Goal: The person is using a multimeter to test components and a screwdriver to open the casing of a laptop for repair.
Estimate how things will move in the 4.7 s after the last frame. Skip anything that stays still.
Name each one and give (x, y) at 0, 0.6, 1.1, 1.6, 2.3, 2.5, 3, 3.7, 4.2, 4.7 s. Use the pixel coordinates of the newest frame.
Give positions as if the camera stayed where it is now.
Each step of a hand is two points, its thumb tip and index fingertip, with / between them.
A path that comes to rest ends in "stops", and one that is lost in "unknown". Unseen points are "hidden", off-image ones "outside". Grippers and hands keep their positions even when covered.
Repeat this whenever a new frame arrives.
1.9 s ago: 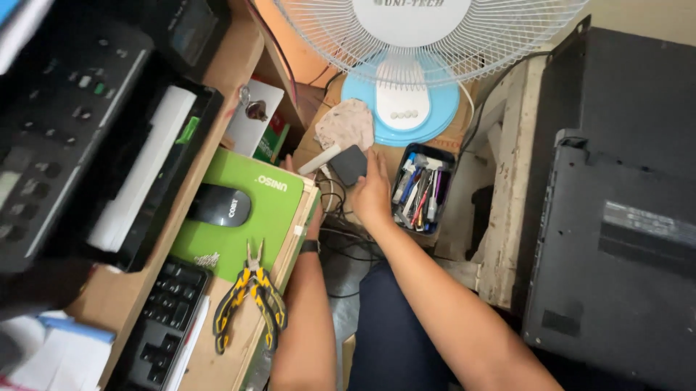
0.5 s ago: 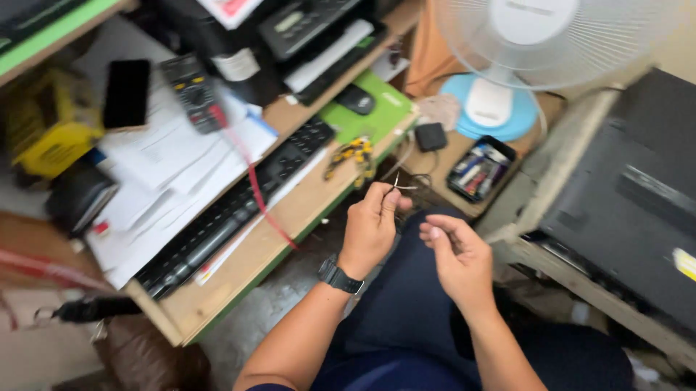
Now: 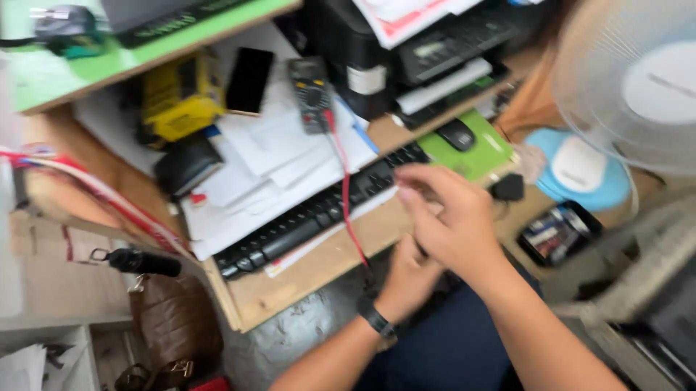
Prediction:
grey digital multimeter: (311, 95) (307, 93) outside outside outside outside outside outside outside outside
red and black test probes with leads: (357, 244) (357, 244) (451, 295) (572, 295) (535, 293) (536, 293) (576, 256) (573, 251) (533, 280) (535, 276)
thin black cord with stripped ends: hidden hidden (536, 263) outside outside outside outside outside outside outside
left hand: (457, 248)/(445, 234) (485, 273)/(471, 261) (559, 294)/(538, 288) outside outside outside outside outside outside outside
right hand: (402, 188)/(397, 175) (305, 122)/(320, 94) outside outside outside outside outside outside outside outside

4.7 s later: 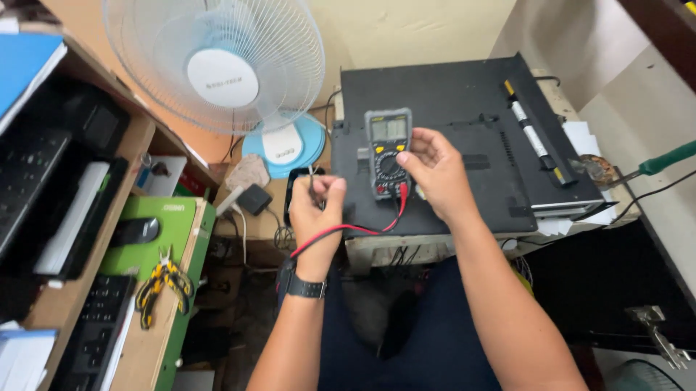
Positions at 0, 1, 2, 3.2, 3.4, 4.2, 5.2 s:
red and black test probes with leads: (296, 253) (310, 259) (298, 279) (371, 292) (371, 283) (380, 291) (417, 266)
thin black cord with stripped ends: (312, 179) hidden hidden (303, 273) (334, 276) (320, 278) (337, 282)
left hand: (339, 181)/(321, 190) (367, 290)/(364, 298) (380, 303)/(374, 311) (320, 288)/(323, 250) (356, 289)/(365, 262) (349, 279)/(352, 284) (375, 297)/(365, 268)
right hand: (395, 156)/(409, 130) (263, 293)/(259, 287) (308, 254)/(307, 249) (423, 248)/(417, 262) (395, 251)/(387, 266) (488, 282)/(483, 225) (495, 251)/(464, 250)

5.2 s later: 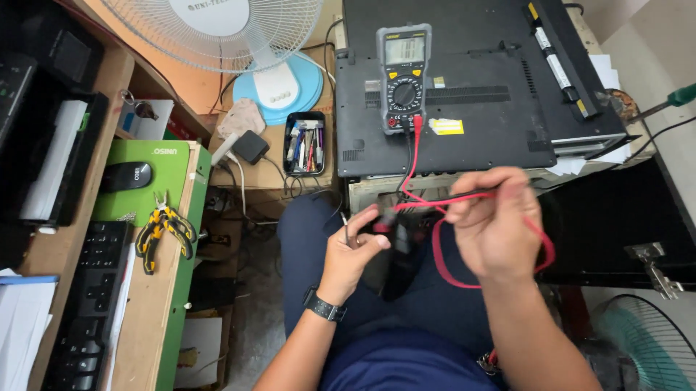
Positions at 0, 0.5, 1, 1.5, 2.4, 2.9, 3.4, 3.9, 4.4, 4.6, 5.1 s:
red and black test probes with leads: (435, 202) (423, 238) (403, 248) (428, 241) (434, 222) (442, 219) (436, 217) (403, 231) (395, 237) (405, 231) (404, 222)
thin black cord with stripped ends: (346, 225) (350, 227) (356, 235) (355, 224) (347, 219) (345, 211) (359, 213) (340, 209) (341, 209) (337, 204) (343, 208)
left hand: (385, 239)/(374, 211) (391, 241)/(394, 213) (390, 262)/(397, 242) (404, 251)/(399, 243) (389, 235)/(391, 224) (346, 212)/(365, 220) (359, 226)/(358, 205) (347, 210)/(352, 204) (348, 209)/(351, 206) (344, 206)/(348, 202) (350, 208)/(358, 207)
right hand: (522, 181)/(487, 182) (477, 173)/(443, 187) (527, 155)/(487, 164) (393, 238)/(376, 220) (423, 230)/(404, 206) (423, 212)/(413, 202) (414, 213)/(406, 200) (381, 223)/(375, 209) (371, 232)/(362, 223) (381, 224)/(372, 215) (382, 217)/(374, 211)

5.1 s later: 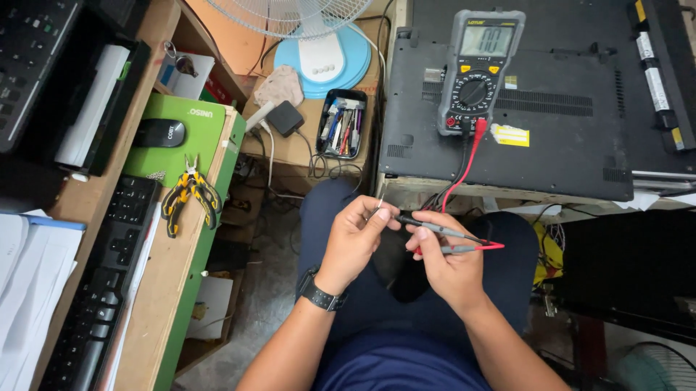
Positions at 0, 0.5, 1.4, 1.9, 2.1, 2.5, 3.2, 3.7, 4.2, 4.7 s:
right hand: (420, 227)/(412, 218) (422, 226)/(412, 213) (419, 236)/(415, 223) (419, 232)/(420, 220) (420, 232)/(421, 220) (422, 231)/(425, 219) (422, 230)/(425, 218) (421, 231)/(424, 219) (426, 236)/(417, 208) (434, 229)/(427, 219)

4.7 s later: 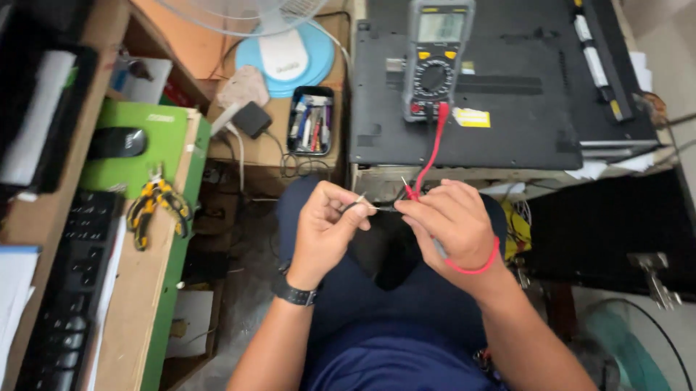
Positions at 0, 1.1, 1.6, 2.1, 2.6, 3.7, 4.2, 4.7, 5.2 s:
grey digital multimeter: (436, 60) (455, 77) (411, 147) (376, 163) (473, 46) (474, 74) stops
red and black test probes with leads: (424, 217) (481, 111) (458, 152) (417, 157) (507, 61) (512, 255) (483, 227) stops
thin black cord with stripped ends: (355, 203) (351, 187) (298, 256) (327, 222) (315, 219) (354, 229) (364, 234) (348, 210) (269, 190)
left hand: (365, 206)/(355, 203) (352, 201)/(356, 185) (285, 260)/(298, 237) (332, 242)/(327, 213) (311, 235)/(317, 206) (344, 236)/(358, 220) (353, 244)/(366, 229) (343, 238)/(353, 217) (266, 187)/(264, 181)
right hand: (406, 215)/(398, 206) (428, 83)/(491, 26) (393, 167)/(419, 94) (362, 182)/(373, 114) (447, 51)/(487, 4) (497, 245)/(490, 236) (534, 268)/(523, 265) (418, 260)/(413, 242) (286, 175)/(280, 167)

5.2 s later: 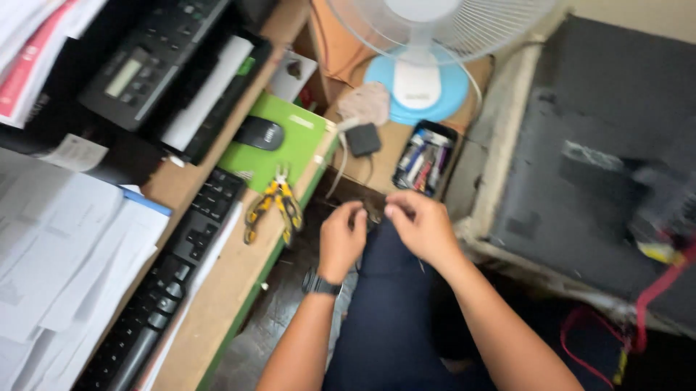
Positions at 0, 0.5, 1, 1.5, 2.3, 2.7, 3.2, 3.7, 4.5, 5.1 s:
grey digital multimeter: (669, 212) (669, 212) (669, 212) (669, 212) (669, 212) (669, 212) (669, 212) (669, 212) (669, 212) (692, 204)
black power adapter: (362, 139) (364, 135) (360, 145) (381, 171) (108, 238) (4, 195) (17, 182) outside hidden hidden
thin black cord with stripped ends: (364, 214) hidden hidden hidden (266, 351) (231, 303) (221, 299) (241, 328) hidden hidden
left hand: (363, 211)/(363, 204) (344, 136)/(336, 122) (341, 135)/(335, 126) (353, 163)/(347, 152) (84, 253)/(113, 219) (0, 197)/(18, 198) (29, 179)/(34, 200) (198, 254)/(181, 238) (603, 261)/(576, 277) outside/(688, 150)
right hand: (390, 208)/(387, 199) (360, 148)/(380, 124) (352, 159)/(372, 134) (368, 194)/(400, 153) (291, 358)/(284, 355) (232, 348)/(209, 300) (225, 327)/(206, 303) (334, 335)/(318, 316) outside (688, 238)/outside

